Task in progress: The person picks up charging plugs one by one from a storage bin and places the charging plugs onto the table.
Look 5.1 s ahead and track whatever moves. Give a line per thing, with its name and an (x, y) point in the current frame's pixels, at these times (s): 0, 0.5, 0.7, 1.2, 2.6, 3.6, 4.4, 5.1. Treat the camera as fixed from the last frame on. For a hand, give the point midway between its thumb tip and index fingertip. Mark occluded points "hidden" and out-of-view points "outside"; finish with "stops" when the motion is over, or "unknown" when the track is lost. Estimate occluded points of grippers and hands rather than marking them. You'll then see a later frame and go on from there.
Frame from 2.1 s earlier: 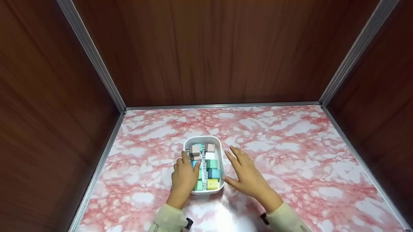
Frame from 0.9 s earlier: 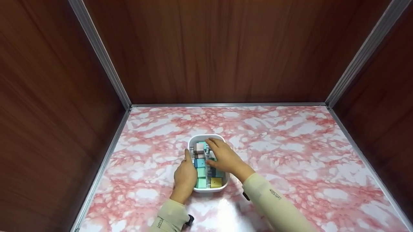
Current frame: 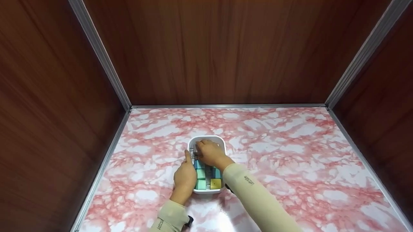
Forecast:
pink charging plug: (200, 148) (200, 148) (200, 148) (206, 140) (232, 137) (232, 143) (232, 147) (232, 146)
right hand: (201, 148) (202, 147) (202, 145) (211, 137) (238, 135) (238, 141) stops

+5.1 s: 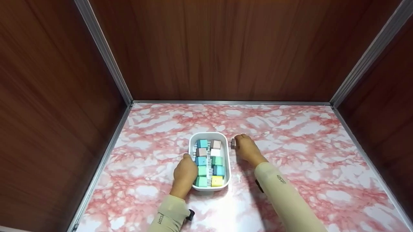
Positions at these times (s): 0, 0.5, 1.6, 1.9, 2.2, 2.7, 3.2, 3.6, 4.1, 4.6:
right hand: (240, 142) (240, 140) (240, 137) (238, 136) (237, 135) (231, 136) (224, 140) (220, 144) (218, 148) (218, 154)

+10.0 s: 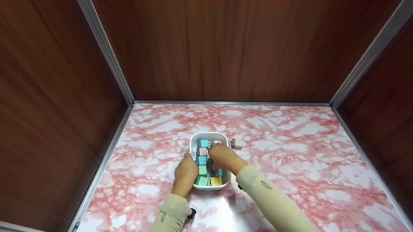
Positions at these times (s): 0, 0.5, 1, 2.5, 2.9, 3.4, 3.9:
green charging plug: (212, 162) (214, 160) (216, 159) (230, 149) (234, 148) (235, 150) (234, 151)
right hand: (217, 159) (217, 156) (218, 155) (235, 147) (239, 146) (239, 149) (239, 150)

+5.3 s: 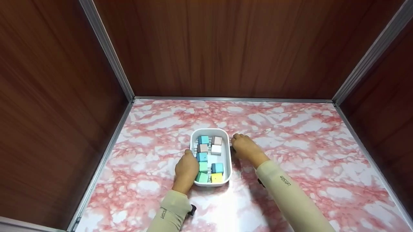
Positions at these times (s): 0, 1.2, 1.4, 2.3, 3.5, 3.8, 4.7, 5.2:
right hand: (237, 146) (237, 144) (237, 143) (225, 141) (220, 161) (221, 163) (221, 166) (221, 166)

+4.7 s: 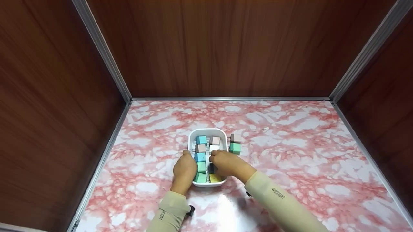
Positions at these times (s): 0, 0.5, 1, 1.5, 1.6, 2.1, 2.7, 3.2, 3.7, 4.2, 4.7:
blue charging plug: (213, 168) (213, 168) (212, 168) (212, 168) (212, 168) (213, 165) (215, 164) (219, 161) (225, 157) (231, 155) (237, 154)
right hand: (219, 166) (219, 166) (219, 166) (219, 165) (219, 166) (219, 164) (219, 162) (223, 160) (230, 156) (233, 154) (240, 155)

